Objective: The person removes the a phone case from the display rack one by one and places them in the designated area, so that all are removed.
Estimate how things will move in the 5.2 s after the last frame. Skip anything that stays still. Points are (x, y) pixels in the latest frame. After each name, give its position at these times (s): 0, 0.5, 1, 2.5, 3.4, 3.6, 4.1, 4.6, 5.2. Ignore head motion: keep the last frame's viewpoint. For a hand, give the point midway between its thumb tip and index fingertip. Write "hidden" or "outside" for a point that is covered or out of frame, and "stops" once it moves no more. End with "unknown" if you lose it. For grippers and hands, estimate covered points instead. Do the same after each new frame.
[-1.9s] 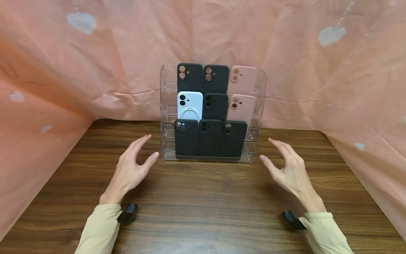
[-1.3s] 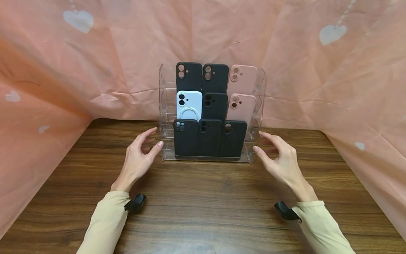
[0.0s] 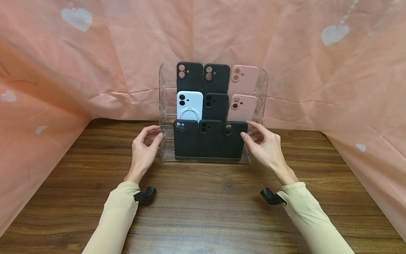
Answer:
black phone case: (234, 140) (235, 141) (235, 142) (239, 137) (228, 160) (223, 165) (211, 173) (202, 176) (193, 181)
right hand: (248, 128) (249, 130) (250, 132) (258, 128) (246, 148) (242, 151) (228, 157) (218, 159) (208, 161)

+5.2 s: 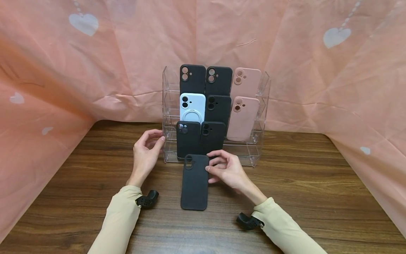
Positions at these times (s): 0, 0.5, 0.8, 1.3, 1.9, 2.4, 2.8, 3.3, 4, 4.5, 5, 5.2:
black phone case: (195, 182) (191, 185) (188, 187) stops
right hand: (210, 163) (205, 165) (201, 167) (201, 170) (201, 170) (201, 171) (204, 167) (212, 159) (227, 145) (229, 139) stops

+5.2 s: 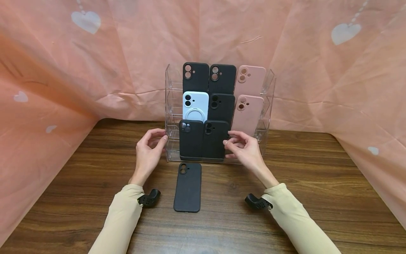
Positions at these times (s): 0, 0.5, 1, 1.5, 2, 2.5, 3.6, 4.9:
black phone case: (216, 139) (215, 140) (214, 140) (215, 140) (216, 140) (216, 137) (221, 144) (219, 164)
right hand: (229, 138) (229, 138) (228, 139) (229, 139) (230, 140) (231, 137) (238, 142) (236, 157)

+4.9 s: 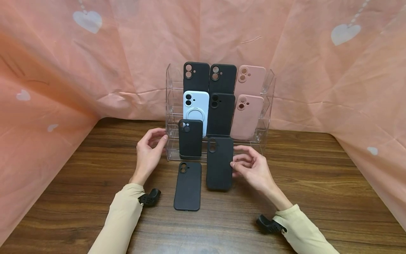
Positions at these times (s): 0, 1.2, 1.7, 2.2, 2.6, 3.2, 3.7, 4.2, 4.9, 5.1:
black phone case: (219, 163) (217, 183) (214, 186) stops
right hand: (236, 157) (231, 173) (229, 175) (226, 177) (225, 179) (230, 173) (234, 161) (226, 146) (216, 139) (213, 138)

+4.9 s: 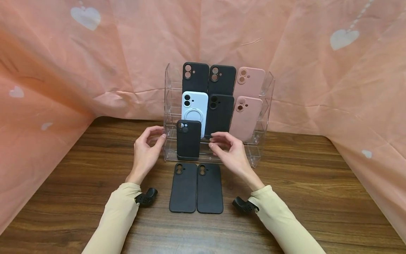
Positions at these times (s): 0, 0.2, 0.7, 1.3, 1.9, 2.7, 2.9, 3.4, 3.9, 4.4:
black phone case: (188, 139) (188, 139) (188, 139) (188, 139) (185, 139) (195, 135) (197, 135) (206, 139) (211, 147) (220, 157)
right hand: (214, 141) (211, 139) (206, 138) (203, 135) (198, 136) (205, 128) (208, 126) (219, 126) (226, 132) (233, 142)

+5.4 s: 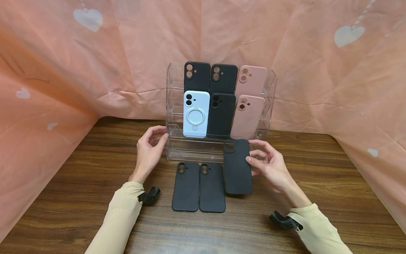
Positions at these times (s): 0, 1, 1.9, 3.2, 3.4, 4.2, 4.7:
black phone case: (237, 167) (244, 178) (241, 186) (237, 188) stops
right hand: (250, 151) (254, 162) (254, 169) (248, 175) (248, 174) (254, 164) (263, 147)

